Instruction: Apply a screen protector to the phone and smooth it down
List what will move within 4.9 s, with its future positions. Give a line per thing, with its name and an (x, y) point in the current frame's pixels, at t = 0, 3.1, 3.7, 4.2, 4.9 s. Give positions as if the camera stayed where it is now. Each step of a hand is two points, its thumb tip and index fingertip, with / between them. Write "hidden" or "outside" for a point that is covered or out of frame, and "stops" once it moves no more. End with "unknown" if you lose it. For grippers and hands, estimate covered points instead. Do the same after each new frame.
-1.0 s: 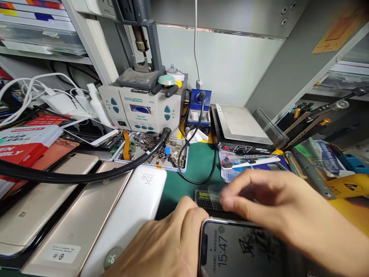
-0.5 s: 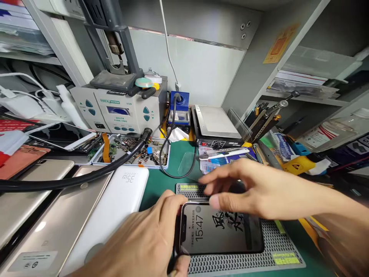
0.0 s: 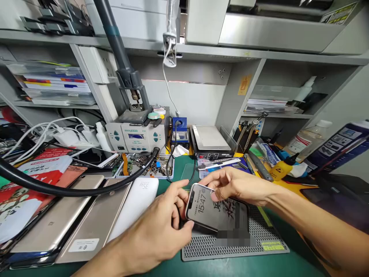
smartphone with calligraphy lock screen: (218, 212) hidden (194, 264) stops
right hand: (215, 203)/(198, 188) (223, 234)/(215, 244) (218, 220)/(206, 214) (215, 218)/(203, 200) (218, 220)/(204, 202)

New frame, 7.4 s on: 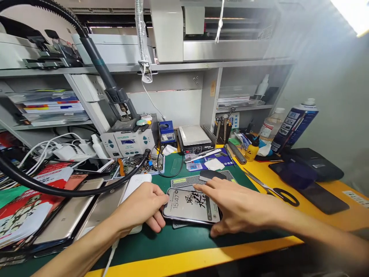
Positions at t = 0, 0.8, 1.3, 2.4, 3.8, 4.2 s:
smartphone with calligraphy lock screen: (192, 206) (200, 203) (197, 204) (194, 204) stops
black squeegee card with gray felt edge: (212, 175) (210, 176) (209, 177) (213, 201) (208, 203) (204, 204)
left hand: (172, 199)/(166, 206) (178, 205)/(174, 214) (176, 201)/(171, 217) (173, 200)/(167, 208) (203, 188)/(200, 196) (203, 186)/(199, 197)
right hand: (215, 234)/(194, 186) (214, 178)/(214, 171) (211, 176)/(210, 172) (208, 192)/(216, 195) (203, 194)/(212, 197) (200, 194)/(208, 196)

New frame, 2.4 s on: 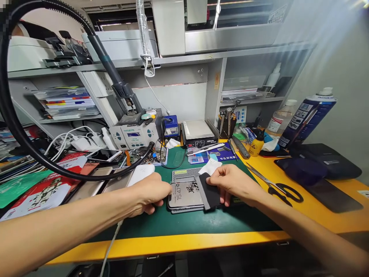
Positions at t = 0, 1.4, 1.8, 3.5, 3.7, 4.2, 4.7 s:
black squeegee card with gray felt edge: (210, 191) (205, 192) (201, 193) (193, 190) (191, 190) (186, 190) (180, 190)
clear protector backing film: hidden (199, 186) (196, 186) (193, 188) (190, 188) (183, 188) (170, 191)
left hand: (173, 189)/(167, 196) (200, 179)/(197, 185) (201, 176)/(196, 186) (271, 267)/(280, 246) (267, 261)/(252, 220) outside/(248, 214) (275, 273)/(250, 213)
right hand: (206, 183)/(214, 186) (201, 185)/(209, 188) (199, 184)/(205, 186) (197, 183)/(201, 185) (195, 183)/(200, 186) (191, 184)/(195, 186) (183, 183)/(190, 186)

